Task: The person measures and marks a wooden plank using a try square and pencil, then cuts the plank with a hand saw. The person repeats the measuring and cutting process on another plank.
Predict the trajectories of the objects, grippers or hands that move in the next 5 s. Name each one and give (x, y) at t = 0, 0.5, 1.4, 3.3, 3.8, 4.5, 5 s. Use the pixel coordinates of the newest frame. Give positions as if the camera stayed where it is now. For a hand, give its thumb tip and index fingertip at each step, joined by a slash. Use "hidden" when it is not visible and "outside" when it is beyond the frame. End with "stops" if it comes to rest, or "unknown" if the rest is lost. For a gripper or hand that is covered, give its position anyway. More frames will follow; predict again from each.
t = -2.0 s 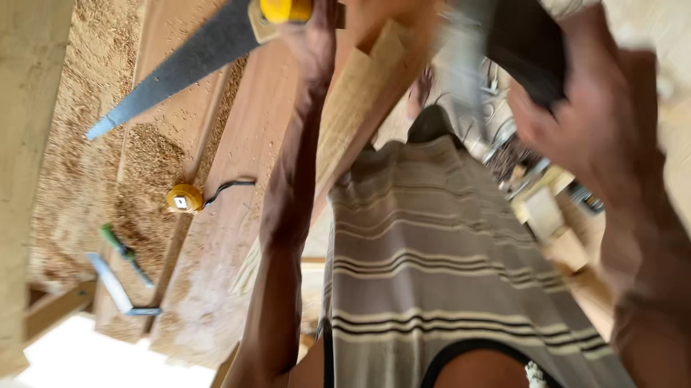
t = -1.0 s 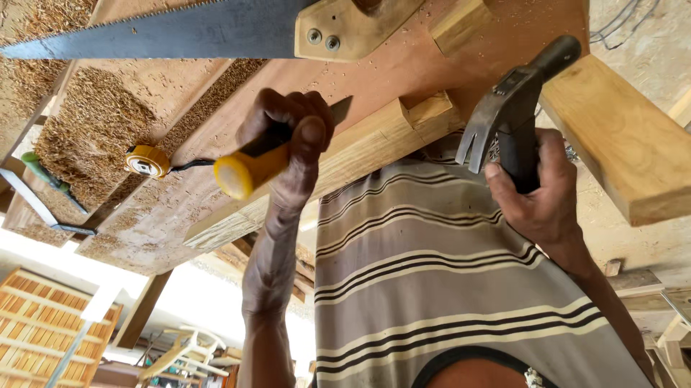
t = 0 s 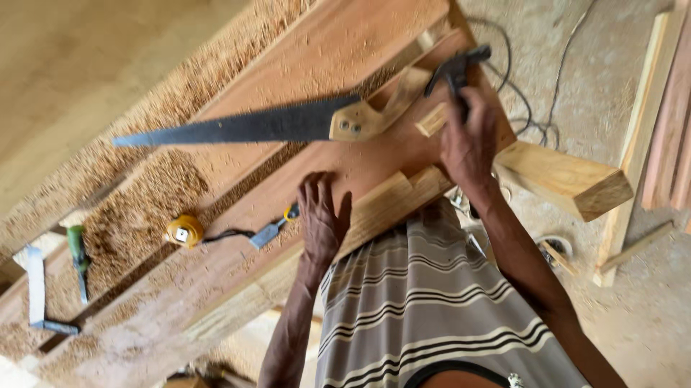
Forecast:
black claw hammer: (461, 112) (472, 139) stops
long pale notched plank: (302, 257) (293, 265) (328, 223) (244, 338) (250, 306) (253, 293) (237, 293)
left hand: (348, 196)/(329, 173) (376, 235)/(353, 195) (338, 223)/(304, 198) outside/(169, 347) (238, 327)/(246, 286) (247, 297)/(263, 284) (223, 297)/(237, 287)
right hand: (452, 133)/(447, 110) (593, 247)/(609, 245) outside (358, 303)/(316, 273) (384, 258)/(363, 213) (365, 213)/(356, 199) (349, 236)/(326, 220)

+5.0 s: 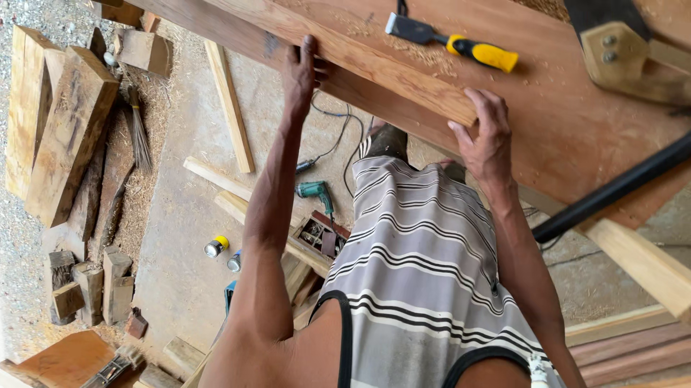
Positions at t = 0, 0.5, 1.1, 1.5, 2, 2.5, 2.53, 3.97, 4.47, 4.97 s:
long pale notched plank: (324, 45) (291, 33) (352, 114) stops
cross-shaped wooden marking gauge: hidden hidden hidden hidden hidden hidden hidden hidden (382, 275) (275, 267)
left hand: (309, 32)/(314, 47) (324, 133)/(325, 133) (312, 167)/(312, 159) (347, 246)/(343, 237) (386, 285)/(382, 282) (325, 277)/(330, 273) (327, 275)/(333, 272) unknown
right hand: (450, 126)/(469, 90) (449, 101)/(465, 80) (340, 46)/(336, 29) (363, 224)/(307, 231) (309, 243)/(286, 211) (257, 359)/(279, 360) (245, 364)/(268, 364) (394, 194)/(374, 181) (400, 197)/(381, 186) (325, 207)/(315, 193)

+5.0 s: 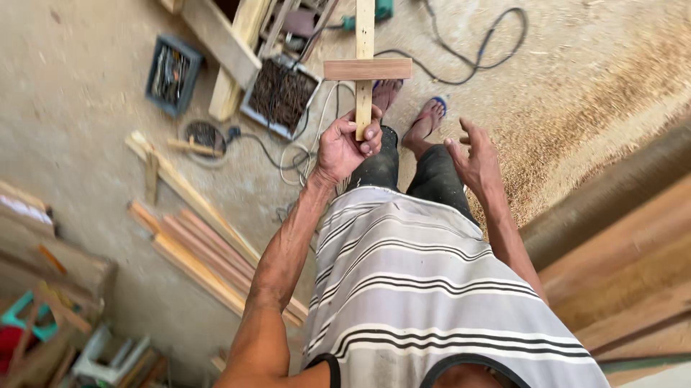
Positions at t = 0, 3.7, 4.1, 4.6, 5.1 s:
long pale notched plank: (618, 294) (618, 294) (618, 294) (618, 294) outside
cross-shaped wooden marking gauge: (365, 69) (565, 338) (582, 351) outside (483, 301)
left hand: (352, 124)/(375, 114) (610, 291)/(615, 282) (576, 347)/(598, 324) (613, 374)/(596, 367) (583, 263)/(602, 296)
right hand: (447, 143)/(463, 119) (555, 342)/(559, 337) (554, 342)/(601, 382) outside (486, 321)/(477, 296)

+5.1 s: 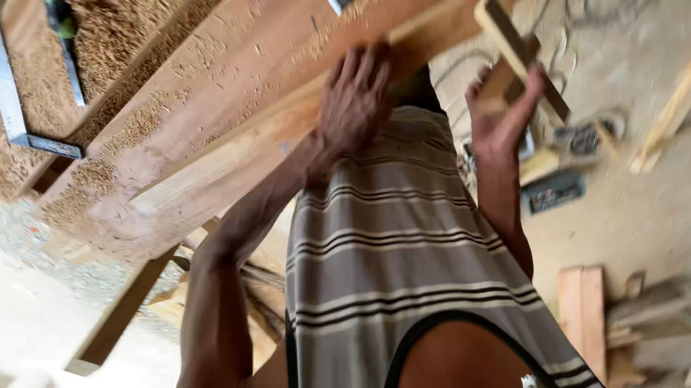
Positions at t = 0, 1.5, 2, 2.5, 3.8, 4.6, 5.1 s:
long pale notched plank: (308, 108) hidden (295, 127) (330, 86) (347, 23) (346, 84) (331, 88)
cross-shaped wooden marking gauge: (518, 63) (479, 79) (441, 72) hidden (542, 179) (562, 197) (514, 186)
right hand: (540, 61)/(517, 43) (501, 53)/(471, 43) (450, 57)/(474, 43) unknown

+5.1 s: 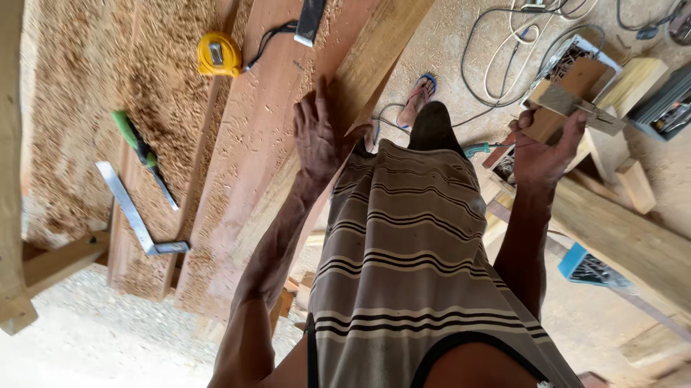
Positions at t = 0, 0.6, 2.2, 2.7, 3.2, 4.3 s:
long pale notched plank: (340, 108) (325, 119) hidden hidden (353, 108) (371, 32)
cross-shaped wooden marking gauge: (569, 103) outside (399, 13) (379, 56) outside (602, 74)
right hand: (586, 118)/(559, 97) outside (424, 50)/(380, 31) (396, 52)/(371, 41) outside (607, 69)/(600, 79)

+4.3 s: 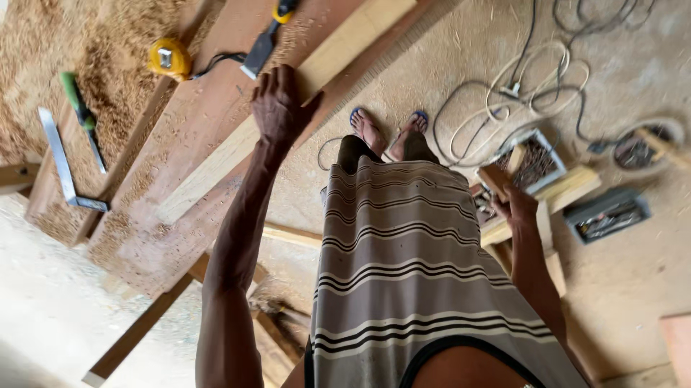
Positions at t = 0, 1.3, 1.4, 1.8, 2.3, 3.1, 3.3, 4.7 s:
long pale notched plank: (283, 106) (238, 115) stops
metal try square: (63, 170) (63, 170) (63, 170) (33, 182) (54, 204) (277, 73) (278, 76) (298, 62)
left hand: (320, 96)/(287, 75) (273, 88)/(252, 74) (223, 85)/(208, 75) (74, 173)/(61, 174) (71, 214)/(64, 213) (286, 122)/(255, 114) (293, 116)/(262, 103) (314, 96)/(300, 79)
right hand: (504, 179)/(501, 184) (468, 147)/(465, 143) (463, 131)/(461, 125) (482, 102)/(480, 92) (454, 28)/(455, 10) (364, 48)/(353, 29) (364, 51)/(355, 34) (384, 32)/(394, 24)

